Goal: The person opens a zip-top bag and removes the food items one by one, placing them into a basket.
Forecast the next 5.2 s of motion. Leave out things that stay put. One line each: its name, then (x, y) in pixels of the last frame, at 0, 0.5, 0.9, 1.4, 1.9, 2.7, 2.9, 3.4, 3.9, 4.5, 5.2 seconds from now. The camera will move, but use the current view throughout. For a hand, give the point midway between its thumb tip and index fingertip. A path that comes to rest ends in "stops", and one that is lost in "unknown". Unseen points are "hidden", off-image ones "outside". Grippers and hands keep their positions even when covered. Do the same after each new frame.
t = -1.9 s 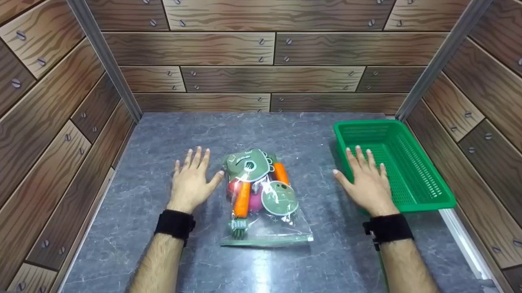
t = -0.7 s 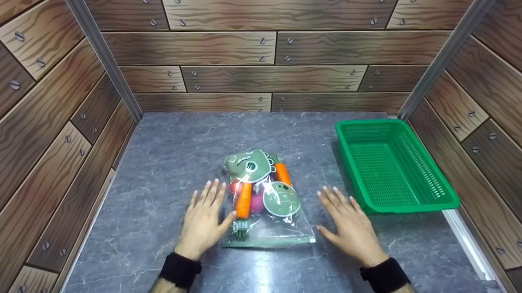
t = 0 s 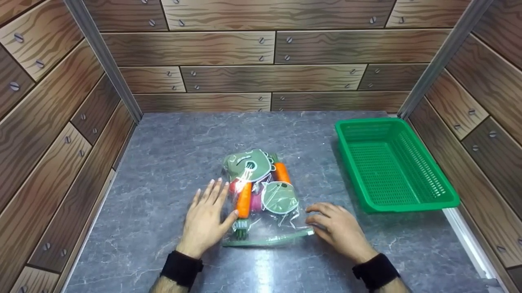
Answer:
clear zip-top bag with green print: (265, 199) (265, 199) (264, 196) (263, 185) (264, 177) (267, 170) (268, 172) (270, 178) (273, 184) stops
orange toy carrot with green top: (244, 202) (244, 202) (242, 193) (240, 187) (240, 175) (245, 174) (247, 175) hidden hidden hidden hidden
left hand: (241, 199) (257, 214) (264, 236) (253, 217) (249, 191) (248, 165) (252, 167) (291, 164) (306, 159) (303, 162) (303, 163)
right hand: (314, 227) (310, 217) (309, 212) (314, 205) (315, 194) (318, 168) (319, 163) (312, 161) (307, 163) stops

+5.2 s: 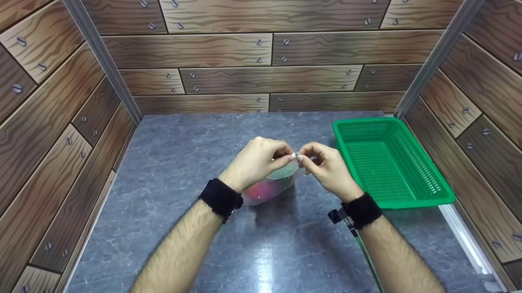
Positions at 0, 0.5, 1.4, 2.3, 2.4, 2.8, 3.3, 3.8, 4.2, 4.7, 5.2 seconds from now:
clear zip-top bag with green print: (271, 181) (270, 173) (274, 165) (276, 168) (278, 169) (276, 172) (277, 172) (278, 169) (275, 166) (269, 163) (269, 164)
left hand: (301, 161) (280, 161) (240, 159) (245, 166) (250, 169) (266, 167) (271, 169) (272, 156) (266, 153) (259, 138) (260, 138)
right hand: (304, 161) (323, 151) (336, 148) (334, 149) (333, 149) (333, 150) (337, 152) (335, 153) (327, 144) (315, 146) (304, 175)

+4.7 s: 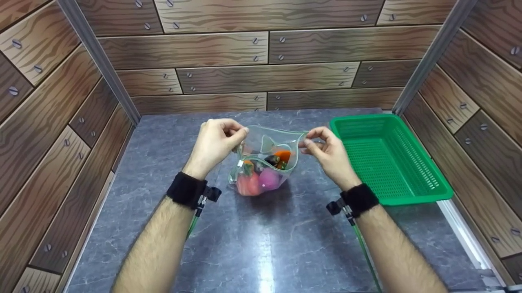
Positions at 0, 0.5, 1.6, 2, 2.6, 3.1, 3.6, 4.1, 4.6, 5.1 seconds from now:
clear zip-top bag with green print: (266, 161) (266, 163) (256, 165) (256, 168) (255, 170) stops
orange toy carrot with green top: (246, 168) (246, 171) (238, 175) (238, 178) (238, 179) (238, 180) (238, 179) (237, 179) (241, 175) (246, 173)
right hand: (312, 144) (302, 173) (298, 161) (313, 147) (291, 159) (278, 172) (274, 179) (271, 177) (272, 175) (276, 167)

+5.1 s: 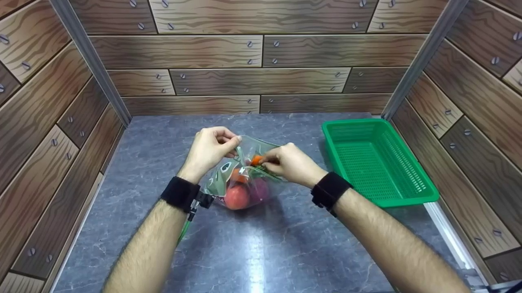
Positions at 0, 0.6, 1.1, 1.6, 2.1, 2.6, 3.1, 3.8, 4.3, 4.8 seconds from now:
orange toy carrot with green top: (239, 175) (247, 172) (237, 183) (234, 184) (238, 182) (255, 166) (264, 165) (284, 159) (304, 148) (321, 131)
right hand: (270, 169) (273, 165) (270, 177) (262, 190) (266, 183) (278, 166) (288, 160) (317, 151) (341, 142) (364, 128)

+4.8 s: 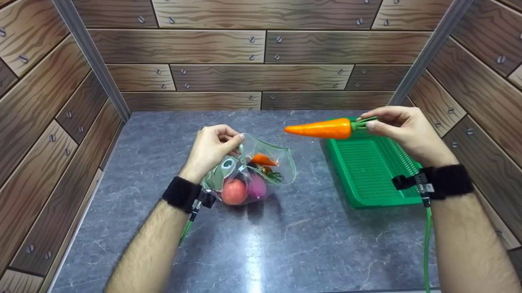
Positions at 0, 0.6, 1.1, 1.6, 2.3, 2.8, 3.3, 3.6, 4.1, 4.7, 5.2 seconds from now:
orange toy carrot with green top: (325, 129) (347, 123) (359, 135) (356, 146) (353, 149) (351, 160) (349, 166) stops
right hand: (368, 126) (377, 128) (381, 137) (374, 146) (368, 152) (364, 170) (362, 175) (353, 159) (328, 150) (289, 164) (271, 175)

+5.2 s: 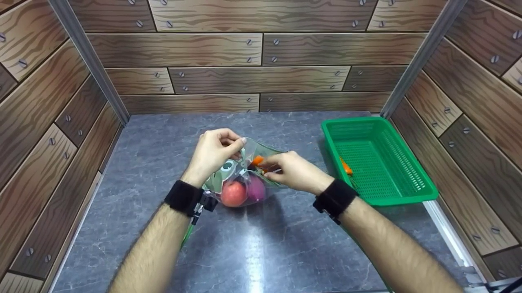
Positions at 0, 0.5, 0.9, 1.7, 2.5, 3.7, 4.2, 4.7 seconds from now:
dark purple toy eggplant: hidden hidden hidden hidden (254, 163) (265, 155) (272, 151) (283, 146)
right hand: (269, 176) (265, 179) (262, 178) (261, 169) (266, 169) (287, 157) (296, 152) (310, 147)

